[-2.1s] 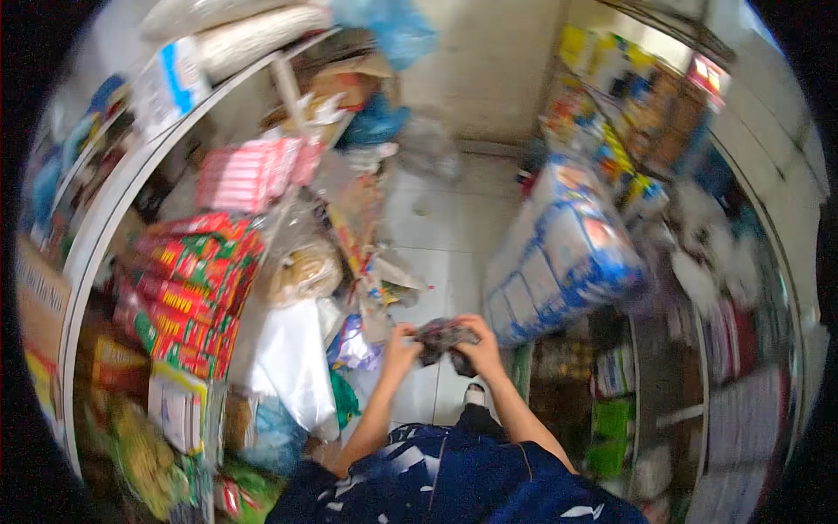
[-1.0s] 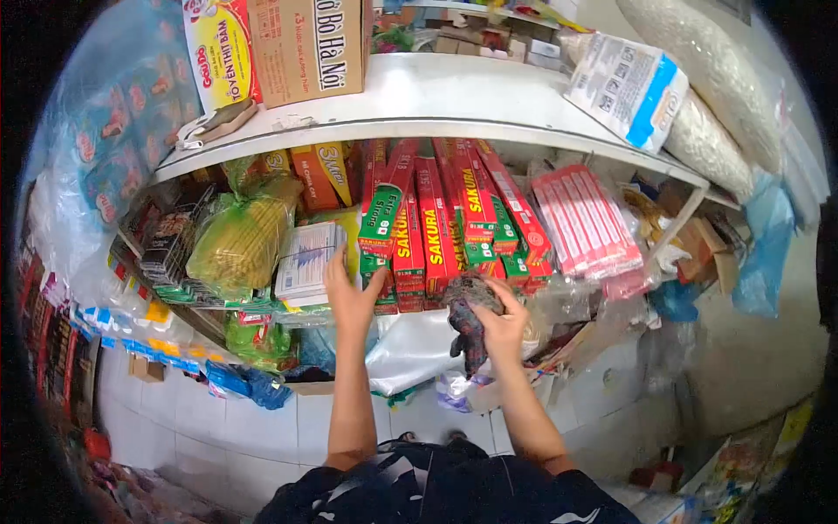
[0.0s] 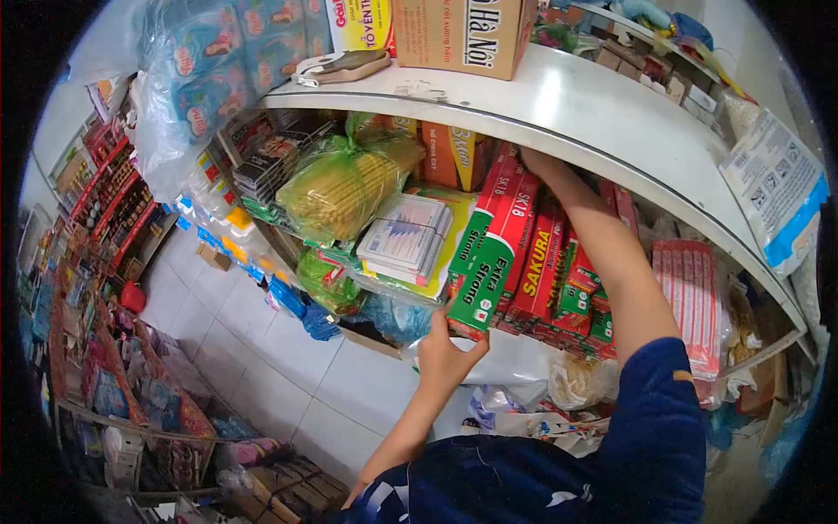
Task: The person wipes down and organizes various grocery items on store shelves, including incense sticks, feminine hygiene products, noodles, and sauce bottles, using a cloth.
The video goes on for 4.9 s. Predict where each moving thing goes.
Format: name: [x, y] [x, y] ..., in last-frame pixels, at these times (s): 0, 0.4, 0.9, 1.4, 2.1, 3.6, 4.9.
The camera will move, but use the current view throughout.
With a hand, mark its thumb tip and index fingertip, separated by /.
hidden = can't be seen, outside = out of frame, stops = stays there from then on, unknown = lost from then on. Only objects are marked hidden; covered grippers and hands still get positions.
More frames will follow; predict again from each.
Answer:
dark mottled cleaning cloth: [550, 261] [543, 258] [535, 253] [517, 334] [487, 375] [508, 138] [505, 133]
red and green Sakura foil box: [504, 232] [499, 244] [498, 251] [504, 243] [504, 246] [478, 233] [478, 243]
left hand: [485, 334]/[454, 310] [486, 337]/[454, 311] [488, 335]/[457, 307] [477, 337]/[452, 297] [448, 339]/[447, 299] [478, 328]/[466, 297] [481, 334]/[464, 297]
right hand: [521, 119]/[526, 99] [526, 118]/[533, 95] [501, 223]/[497, 202] [463, 363]/[455, 352] [495, 373]/[489, 351] [498, 147]/[505, 135] [496, 141]/[510, 132]

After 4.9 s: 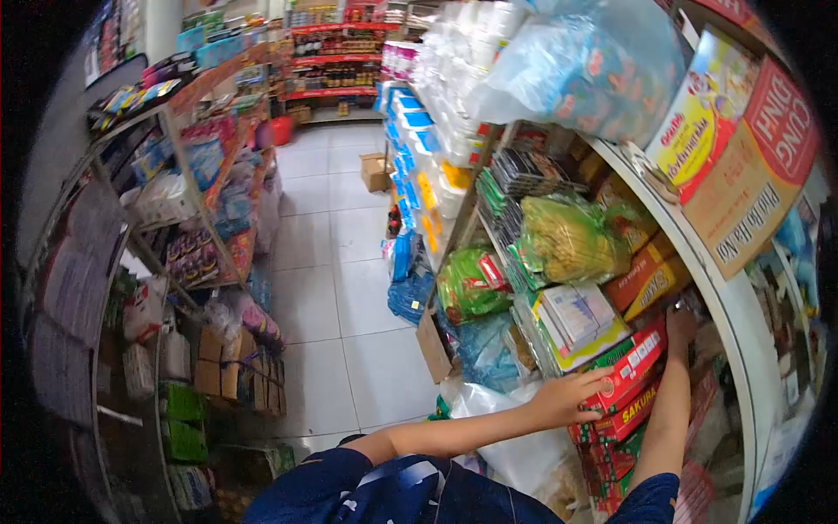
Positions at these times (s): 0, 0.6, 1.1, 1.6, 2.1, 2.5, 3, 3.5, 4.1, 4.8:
dark mottled cleaning cloth: [681, 305] [663, 330] [620, 389] [629, 373] [684, 305] [684, 304] [684, 303] [600, 447] [577, 440] [633, 378]
red and green Sakura foil box: [635, 360] [630, 364] [637, 355] [637, 364] [635, 364] [636, 362] [628, 368] [635, 362] [633, 361] [626, 385]
left hand: [594, 417]/[610, 385] [596, 414]/[610, 370] [589, 414]/[609, 366] [588, 413]/[583, 384] [589, 415]/[590, 383] [589, 417]/[592, 384] [588, 414]/[591, 383] [579, 416]/[589, 382] [583, 411]/[599, 373] [582, 403]/[576, 385]
right hand: [672, 306]/[683, 307] [651, 335]/[661, 343] [616, 383]/[629, 384] [620, 382]/[638, 370] [677, 308]/[684, 297] [675, 258]/[678, 260] [678, 294]/[683, 295] [613, 376]/[624, 374] [570, 435]/[589, 411] [628, 381]/[641, 371]

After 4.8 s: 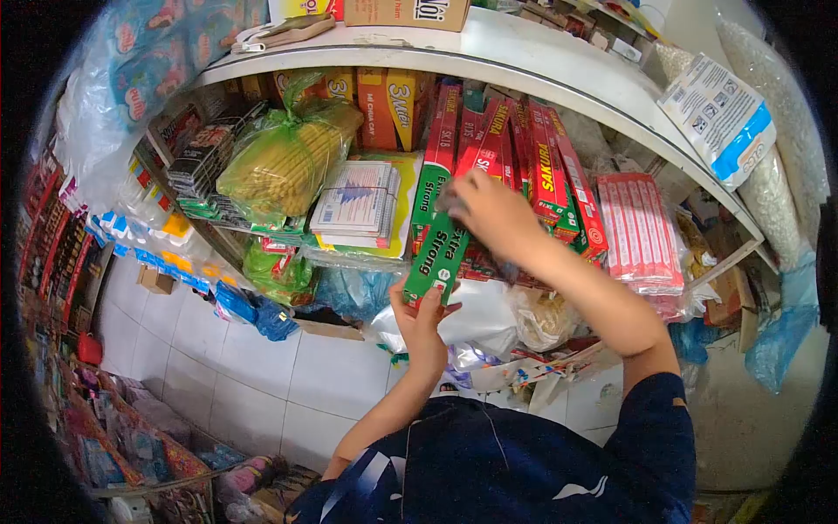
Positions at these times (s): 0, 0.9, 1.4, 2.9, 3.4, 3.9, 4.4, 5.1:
dark mottled cleaning cloth: [458, 206] [509, 142] [502, 229] [436, 304] [447, 249] [599, 284] [534, 155] [520, 152]
red and green Sakura foil box: [461, 212] [462, 197] [460, 202] [464, 144] stops
red and green Sakura foil box: [545, 164] [545, 164] [545, 164] [545, 164] [553, 186] [570, 216] [581, 222] [579, 217]
left hand: [437, 287]/[415, 273] [447, 300]/[440, 283] [458, 314]/[411, 241] [438, 289]/[412, 254] [457, 247]/[452, 197] [591, 297]/[606, 286] [562, 148]/[568, 133] [553, 130]/[561, 113]
right hand: [457, 214]/[459, 192] [491, 91]/[492, 71] [463, 183]/[465, 168] [549, 228]/[593, 204] [536, 246]/[578, 223] [545, 301]/[582, 271] [551, 300]/[594, 266] [549, 304]/[592, 267]

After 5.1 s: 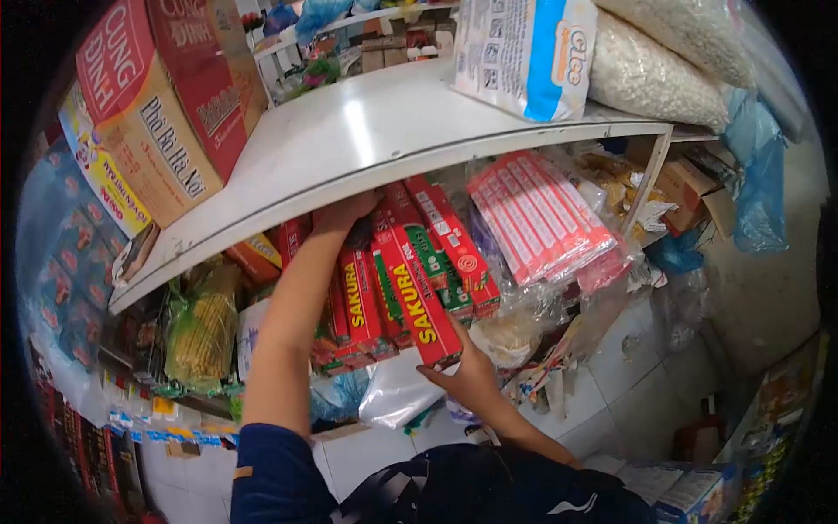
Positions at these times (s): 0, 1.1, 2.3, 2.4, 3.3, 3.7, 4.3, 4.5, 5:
dark mottled cleaning cloth: [363, 225] [391, 259] [394, 349] [402, 370] [362, 242] [367, 263] [379, 304] [395, 349] [430, 361]
red and green Sakura foil box: [410, 275] [419, 283] [392, 300] [385, 290] [412, 282] [414, 275] [420, 289] [411, 285] [411, 282]
left hand: [381, 185]/[380, 164] [407, 243]/[407, 231] [418, 333]/[428, 303] [428, 363]/[441, 335] [383, 205]/[381, 188] [366, 168]/[358, 148] [409, 275]/[413, 263] [424, 329]/[431, 310] [444, 355]/[457, 335]
right hand: [422, 371]/[453, 311] [427, 365]/[455, 310] [423, 375]/[447, 329] [436, 371]/[457, 330] [435, 372]/[475, 322] [431, 374]/[462, 319] [433, 371]/[465, 322] [435, 371]/[465, 319] [482, 352]/[469, 330]

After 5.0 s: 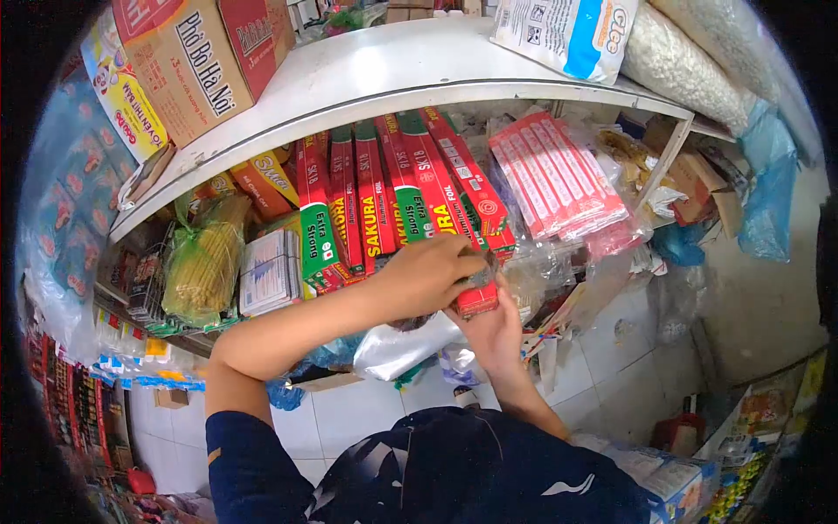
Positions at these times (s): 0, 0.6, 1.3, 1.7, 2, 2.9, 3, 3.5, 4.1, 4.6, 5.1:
dark mottled cleaning cloth: [452, 291] [422, 224] [397, 172] [397, 289] [424, 333] [392, 329] [395, 327] [427, 297] [386, 267] [355, 309] [279, 349]
red and green Sakura foil box: [440, 210] [452, 205] [448, 213] [434, 217] [383, 217] [403, 231] [410, 230] [424, 242] [473, 298] [485, 328] [508, 239]
left hand: [467, 285]/[481, 266] [417, 123]/[416, 109] [415, 144]/[415, 133] [423, 278]/[440, 251] [405, 357]/[433, 344] [400, 336]/[406, 304] [408, 337]/[412, 304] [435, 304]/[438, 276] [377, 247]/[357, 220] [380, 299]/[383, 269] [276, 332]/[262, 315]
right hand: [503, 287]/[490, 266] [479, 303]/[484, 266] [475, 304]/[486, 260] [483, 295]/[474, 252] [446, 271]/[431, 233] [456, 312]/[434, 279] [457, 291]/[435, 271] [470, 296]/[453, 282] [522, 387]/[507, 341] [548, 392]/[544, 353] [578, 358]/[570, 305]

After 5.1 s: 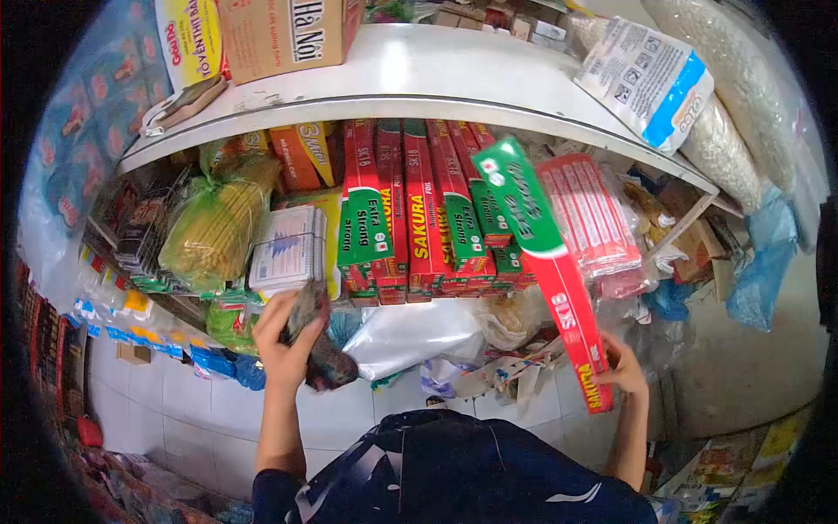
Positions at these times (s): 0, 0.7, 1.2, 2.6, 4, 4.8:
dark mottled cleaning cloth: [318, 341] [289, 442] [297, 458] [122, 409] hidden hidden
red and green Sakura foil box: [553, 269] [483, 180] [446, 193] hidden hidden hidden
left hand: [318, 321]/[303, 299] [278, 429]/[267, 422] [295, 451]/[276, 444] [117, 497]/[113, 495] unknown
right hand: [589, 386]/[590, 337] [497, 179]/[491, 161] [466, 358]/[443, 352] [125, 406]/[114, 393] unknown

